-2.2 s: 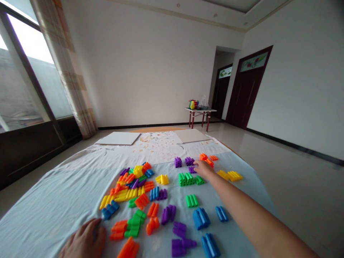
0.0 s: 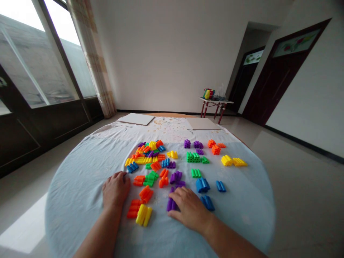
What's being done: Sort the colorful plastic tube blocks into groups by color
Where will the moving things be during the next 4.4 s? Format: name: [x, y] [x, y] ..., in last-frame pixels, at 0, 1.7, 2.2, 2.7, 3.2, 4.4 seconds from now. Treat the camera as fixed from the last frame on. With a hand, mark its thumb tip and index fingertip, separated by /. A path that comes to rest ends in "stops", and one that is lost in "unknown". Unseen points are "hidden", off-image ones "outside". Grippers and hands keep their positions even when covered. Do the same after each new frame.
purple tube block: [173, 204] [200, 151] stops
small orange tube block: [163, 182] [163, 182] [163, 182] [163, 182] [163, 182] [161, 200]
right hand: [169, 215]/[168, 198] [207, 151]/[202, 149] [208, 153]/[202, 148] [204, 153]/[202, 151] [195, 149]/[192, 145] [166, 202]/[154, 195]

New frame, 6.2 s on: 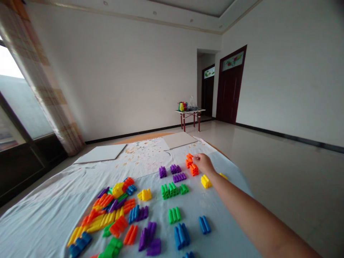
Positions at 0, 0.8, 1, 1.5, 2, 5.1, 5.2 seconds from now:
yellow tube block: hidden hidden hidden outside outside [213, 194] [216, 199]
right hand: [194, 159]/[193, 159] [189, 157]/[190, 157] [178, 169]/[176, 170] outside outside [218, 198]/[211, 188] [212, 197]/[208, 187]

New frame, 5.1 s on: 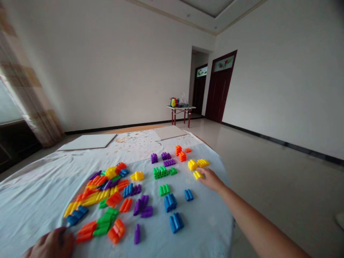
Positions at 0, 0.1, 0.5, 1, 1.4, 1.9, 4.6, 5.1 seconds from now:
orange four-tube block: outside outside outside [103, 257] [122, 232] [123, 237] [189, 149] [189, 149]
right hand: [201, 177]/[196, 170] [197, 175]/[193, 168] [125, 239]/[118, 234] outside/[93, 257] [120, 244]/[113, 229] [119, 247]/[118, 231] [192, 148]/[186, 144] [173, 178]/[166, 176]

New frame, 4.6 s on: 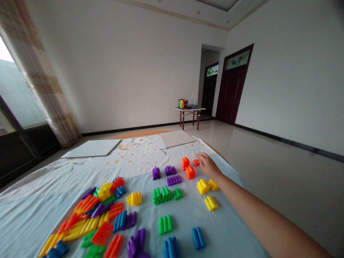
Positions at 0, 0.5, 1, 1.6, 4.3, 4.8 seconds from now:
orange tube block: hidden outside outside outside [189, 190] [191, 165]
right hand: [202, 162]/[194, 157] [175, 219]/[165, 216] [180, 236]/[169, 236] outside [194, 194]/[185, 184] [194, 168]/[188, 162]

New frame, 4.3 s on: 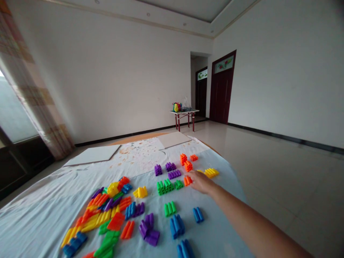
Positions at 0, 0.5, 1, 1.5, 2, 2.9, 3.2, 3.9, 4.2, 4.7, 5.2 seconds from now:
orange tube block: [188, 180] [188, 160] [188, 166] stops
short yellow tube block: [140, 192] [140, 192] [140, 192] [137, 196] [133, 224] [140, 235] stops
blue tube block: [130, 210] [130, 210] [130, 210] [130, 210] [130, 210] [130, 210] [130, 210] [118, 242] [121, 239] outside [155, 242]
right hand: [192, 183]/[184, 176] [192, 162]/[185, 158] [183, 165]/[176, 161] [137, 201]/[133, 192] [134, 232]/[128, 229] outside outside [119, 247]/[106, 247] [120, 246]/[113, 243] outside outside

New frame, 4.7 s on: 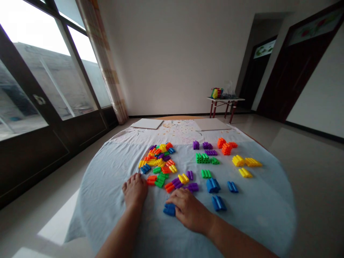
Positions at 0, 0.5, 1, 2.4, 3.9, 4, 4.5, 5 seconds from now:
blue tube block: [170, 209] [197, 182] [219, 161] [232, 176] [236, 205] stops
right hand: [176, 211]/[165, 206] [165, 221]/[160, 209] [217, 169]/[213, 157] [235, 182]/[227, 172] [223, 180]/[217, 171] [206, 182]/[201, 174] [160, 185]/[157, 173] [159, 193]/[157, 182]

